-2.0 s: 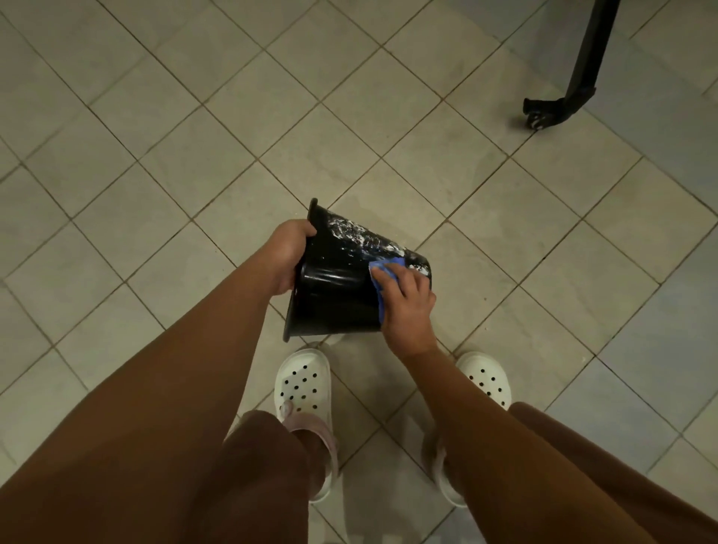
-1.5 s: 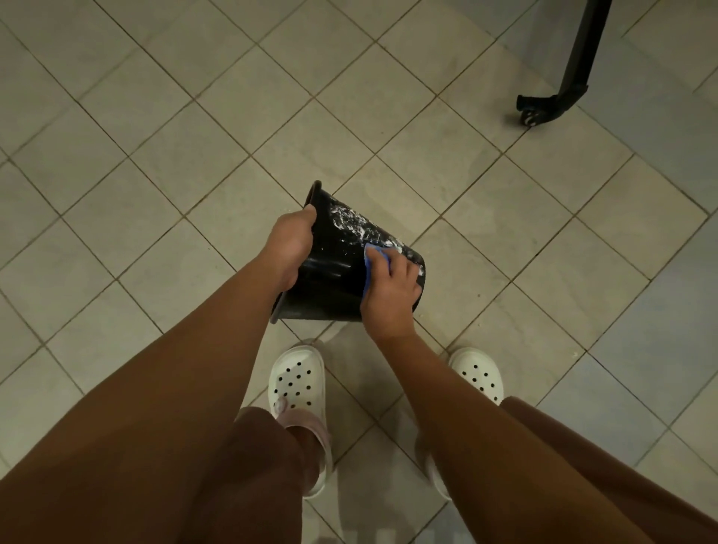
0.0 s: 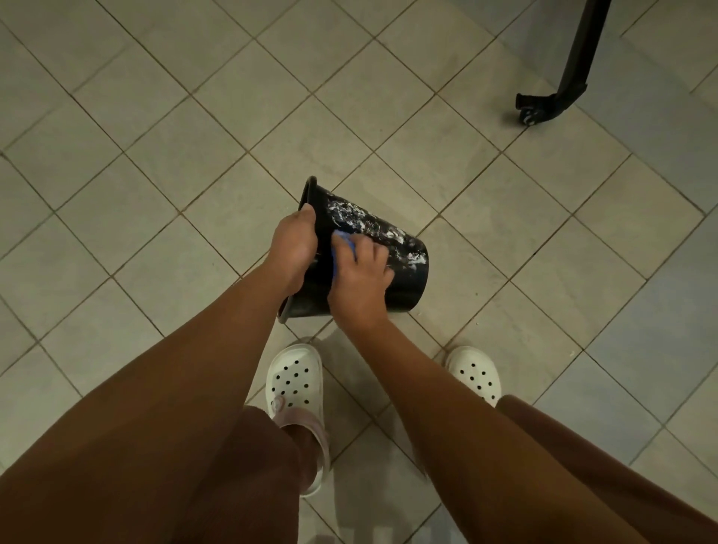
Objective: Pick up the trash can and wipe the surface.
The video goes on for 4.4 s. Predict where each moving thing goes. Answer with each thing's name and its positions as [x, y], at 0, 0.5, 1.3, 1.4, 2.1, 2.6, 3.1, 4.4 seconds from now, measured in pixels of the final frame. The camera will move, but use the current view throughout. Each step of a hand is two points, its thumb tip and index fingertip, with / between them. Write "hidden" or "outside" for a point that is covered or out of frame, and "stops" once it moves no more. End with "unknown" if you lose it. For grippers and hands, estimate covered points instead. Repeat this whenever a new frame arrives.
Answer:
black plastic trash can: [352, 258] [351, 258] [345, 259] [340, 260] [345, 259] [342, 264] [340, 265] [346, 249]
blue cleaning cloth: [347, 247] [352, 245] [372, 256] [363, 253] [390, 265] [395, 265] [396, 261] [432, 290]
left hand: [308, 207]/[329, 222] [306, 205]/[326, 226] [299, 202]/[316, 231] [295, 203]/[312, 229] [297, 203]/[310, 231] [299, 206]/[310, 230] [294, 205]/[305, 234] [295, 196]/[308, 219]
right hand: [337, 274]/[339, 231] [343, 272]/[347, 226] [359, 287]/[368, 238] [357, 281]/[358, 233] [374, 291]/[388, 246] [380, 296]/[388, 251] [389, 289]/[392, 246] [411, 305]/[416, 280]

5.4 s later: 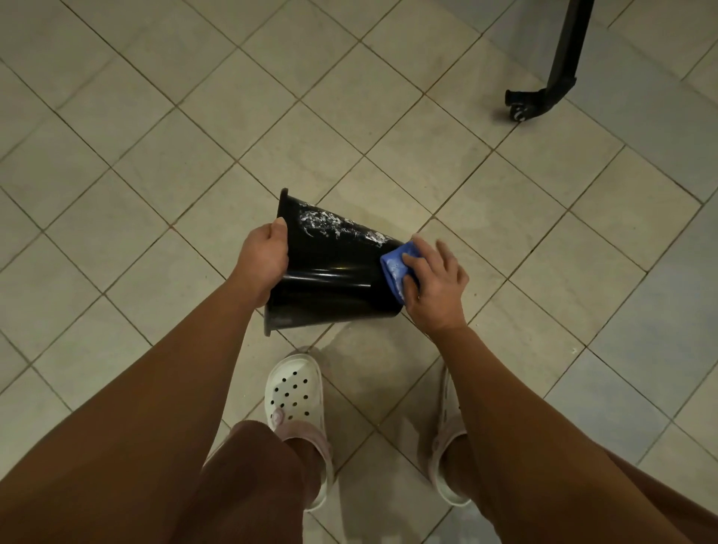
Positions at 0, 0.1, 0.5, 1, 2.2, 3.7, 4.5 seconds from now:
left hand: [279, 214]/[299, 236] [278, 214]/[297, 236] [278, 214]/[298, 233] [285, 211]/[301, 232] [288, 201]/[305, 225] [286, 206]/[302, 226] [297, 204]/[311, 231]
right hand: [406, 277]/[404, 259] [406, 272]/[409, 267] [399, 265]/[396, 256] [400, 273]/[401, 255] [395, 279]/[397, 263] [381, 275]/[387, 248] [406, 273]/[402, 248]

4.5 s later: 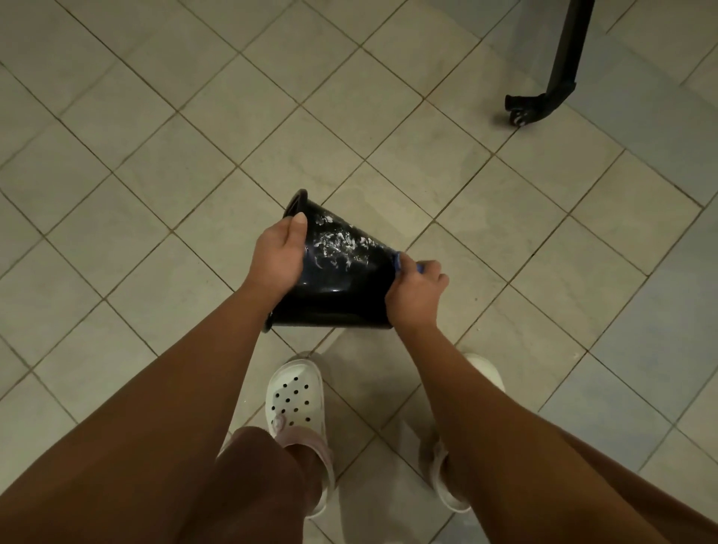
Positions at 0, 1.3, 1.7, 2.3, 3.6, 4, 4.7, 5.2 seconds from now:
black plastic trash can: [340, 273] [343, 290] stops
blue cleaning cloth: [406, 266] [360, 257] [353, 272] [369, 261] [336, 275] [351, 277] [361, 262] [339, 272]
left hand: [298, 211]/[312, 237] [299, 221]/[319, 243] [294, 222]/[313, 244] [302, 224]/[324, 244] [295, 225]/[322, 248] [301, 222]/[324, 243] stops
right hand: [407, 278]/[402, 254] [357, 272]/[354, 248] [345, 291]/[342, 260] [361, 285]/[363, 250] [315, 303]/[315, 261] [328, 300]/[336, 261] [344, 287]/[350, 246] [320, 299]/[323, 259]

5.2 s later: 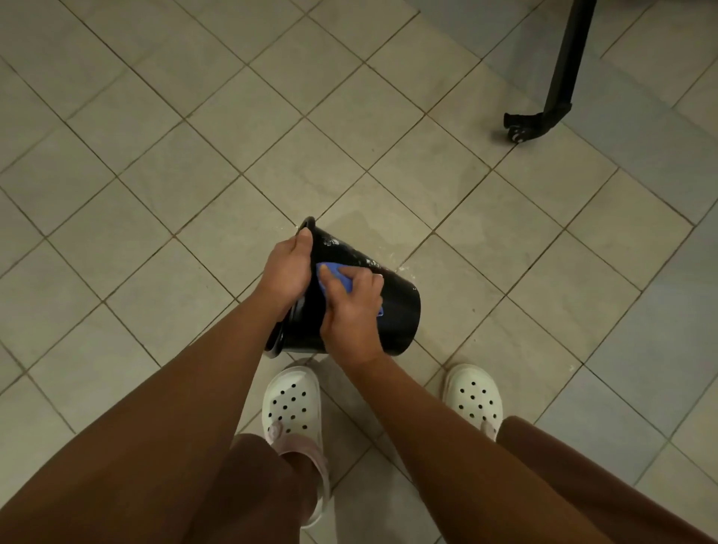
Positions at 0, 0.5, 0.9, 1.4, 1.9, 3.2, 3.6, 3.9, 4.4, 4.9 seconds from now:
black plastic trash can: [346, 298] [345, 302] [344, 300] [348, 290] [342, 293] [360, 285] [356, 285] [356, 279] [350, 283] [346, 285]
blue cleaning cloth: [341, 279] [341, 273] [347, 280] [353, 272] [380, 290] [350, 253] [346, 261] [384, 263] [366, 269] [374, 268]
left hand: [303, 226]/[323, 250] [304, 230]/[324, 253] [305, 227]/[322, 252] [306, 226]/[325, 251] [307, 222]/[321, 246] [309, 221]/[338, 249] [305, 223]/[332, 252] [306, 220]/[327, 249] [296, 222]/[318, 247] [291, 223]/[312, 247]
right hand: [322, 306]/[326, 267] [321, 294]/[325, 254] [324, 302]/[333, 261] [329, 296]/[343, 254] [361, 303]/[372, 278] [334, 278]/[338, 238] [323, 289]/[332, 242] [363, 289]/[376, 246] [343, 291]/[361, 249] [354, 294]/[370, 248]

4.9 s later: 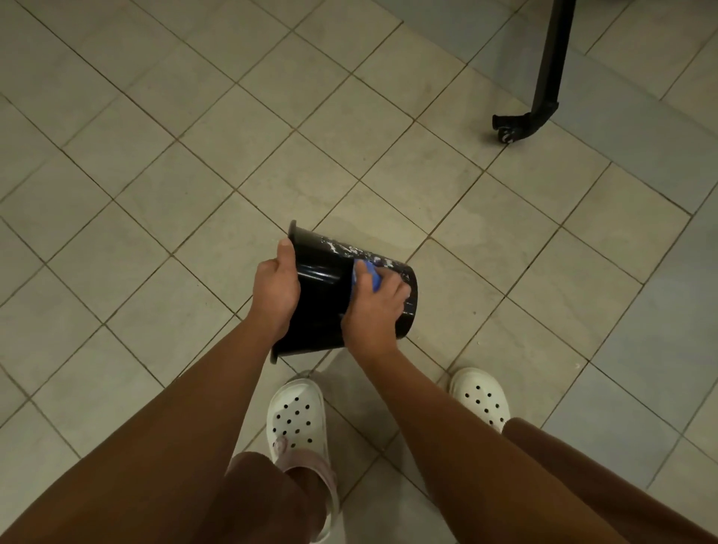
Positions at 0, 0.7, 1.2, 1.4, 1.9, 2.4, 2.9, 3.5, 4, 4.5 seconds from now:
black plastic trash can: [342, 295] [338, 292] [336, 301] [334, 294] [325, 291] [325, 287] [326, 293] [327, 296] [335, 297] [334, 299]
blue cleaning cloth: [369, 276] [407, 274] [403, 293] [397, 298] [382, 304] [373, 300] [384, 292] [376, 279] [390, 283] [387, 287]
left hand: [283, 236]/[306, 258] [285, 237]/[301, 256] [300, 228]/[306, 256] [294, 231]/[305, 250] [271, 241]/[286, 262] [272, 242]/[281, 262] [276, 242]/[288, 262] [278, 245]/[286, 267] [281, 245]/[292, 269] [283, 248]/[293, 268]
right hand: [351, 303]/[365, 256] [395, 293]/[399, 260] [401, 291]/[407, 280] [386, 307]/[398, 292] [372, 316]/[384, 299] [367, 315]/[380, 292] [378, 314]/[386, 290] [378, 296]/[384, 276] [391, 301]/[399, 280] [385, 304]/[396, 285]

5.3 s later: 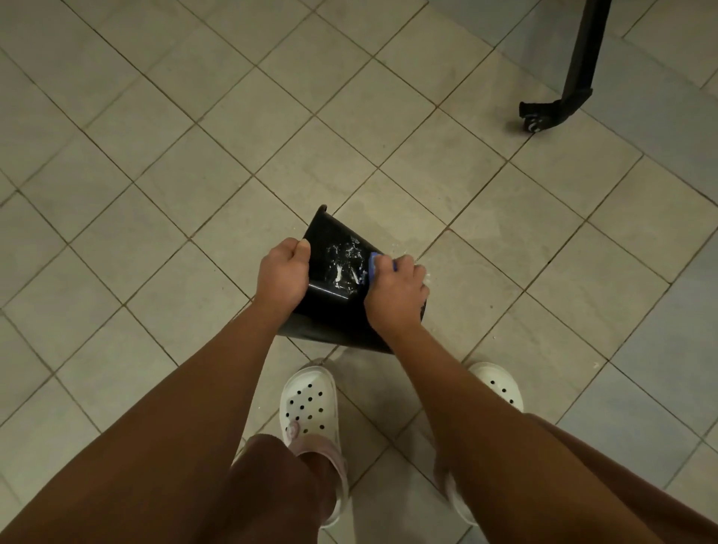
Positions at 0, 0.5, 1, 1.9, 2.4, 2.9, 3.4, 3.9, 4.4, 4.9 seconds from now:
blue cleaning cloth: [377, 267] [398, 271] [396, 268] [394, 281] [394, 274] [379, 267] [363, 271] [356, 266] [349, 263] [350, 256]
left hand: [301, 239]/[308, 260] [301, 239]/[307, 262] [306, 236]/[311, 262] [313, 238]/[317, 261] [310, 236]/[318, 258] [309, 240]/[319, 259] [309, 233]/[323, 254] stops
right hand: [381, 285]/[383, 260] [404, 277]/[404, 262] [402, 280]/[404, 266] [396, 288]/[402, 269] [392, 291]/[405, 263] [374, 289]/[389, 257] [350, 294]/[370, 258] [346, 293]/[362, 250] [336, 290]/[356, 247] [340, 276]/[353, 241]

